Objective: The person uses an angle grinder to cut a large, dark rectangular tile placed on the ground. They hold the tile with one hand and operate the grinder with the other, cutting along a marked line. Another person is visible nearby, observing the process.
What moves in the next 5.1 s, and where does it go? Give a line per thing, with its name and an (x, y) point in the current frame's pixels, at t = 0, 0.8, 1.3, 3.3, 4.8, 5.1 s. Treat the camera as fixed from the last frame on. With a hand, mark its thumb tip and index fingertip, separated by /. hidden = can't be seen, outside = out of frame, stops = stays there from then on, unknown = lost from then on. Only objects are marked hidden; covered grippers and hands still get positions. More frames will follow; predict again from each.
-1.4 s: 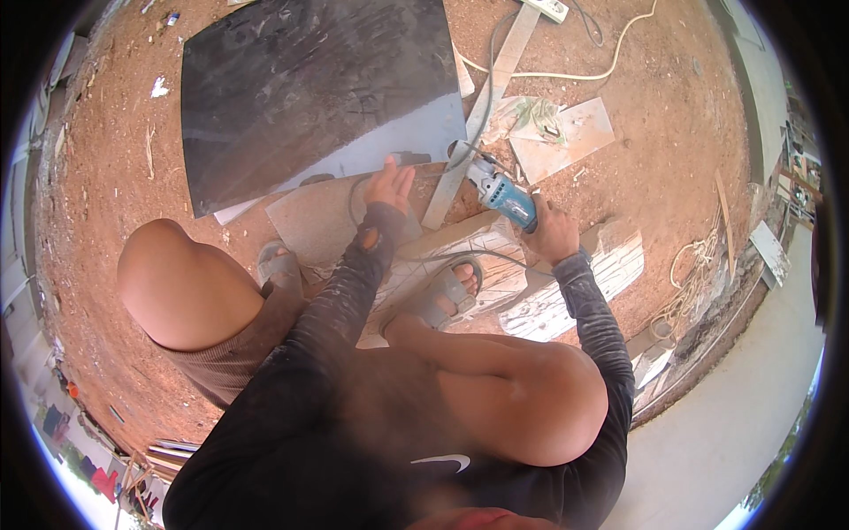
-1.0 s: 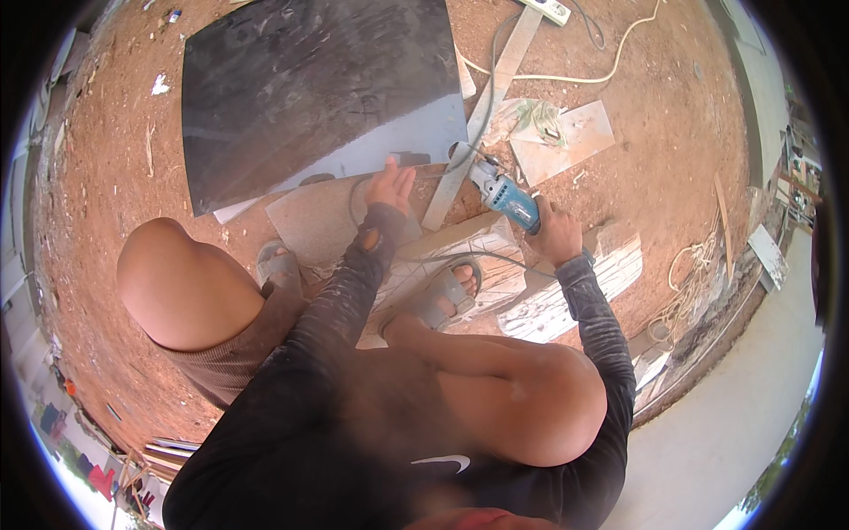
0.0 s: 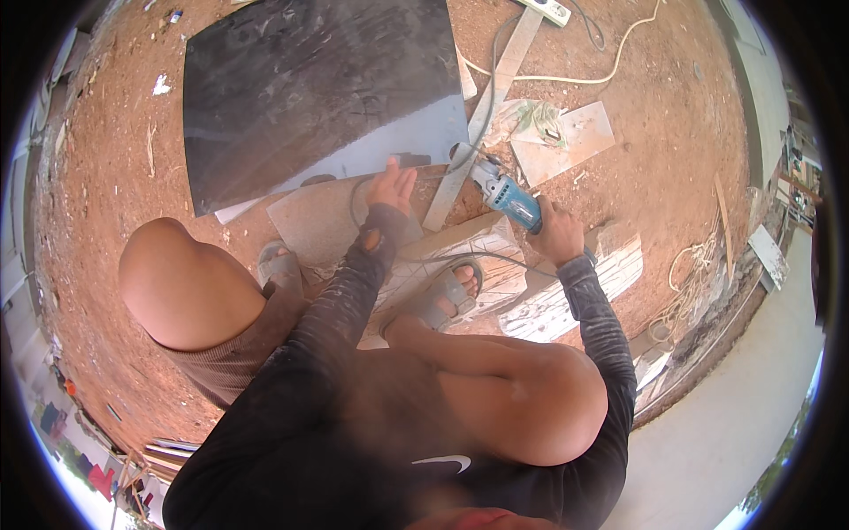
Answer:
teal angle grinder: (505, 195) (537, 209) (584, 223) (588, 302) (563, 308) (564, 313)
left hand: (390, 159)/(389, 163) (504, 285)/(503, 281) (510, 273)/(507, 283) (537, 318)/(538, 282) (521, 330)/(507, 319) (512, 296)/(499, 290)
right hand: (532, 228)/(539, 196) (514, 257)/(538, 236) (535, 245)/(553, 240) (577, 297)/(574, 285) (539, 306)/(537, 307) (537, 315)/(546, 317)

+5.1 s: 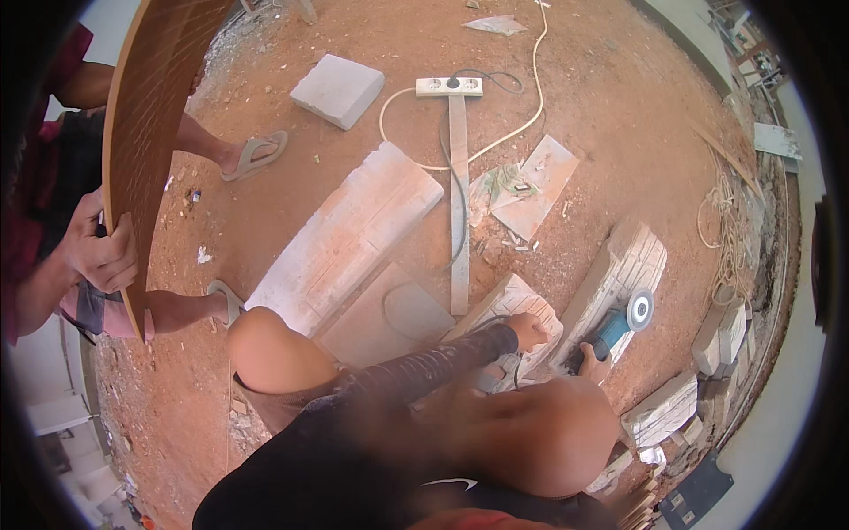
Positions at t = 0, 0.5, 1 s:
left hand: (550, 338)/(540, 339) (485, 286)/(486, 283) (454, 275)/(458, 274)

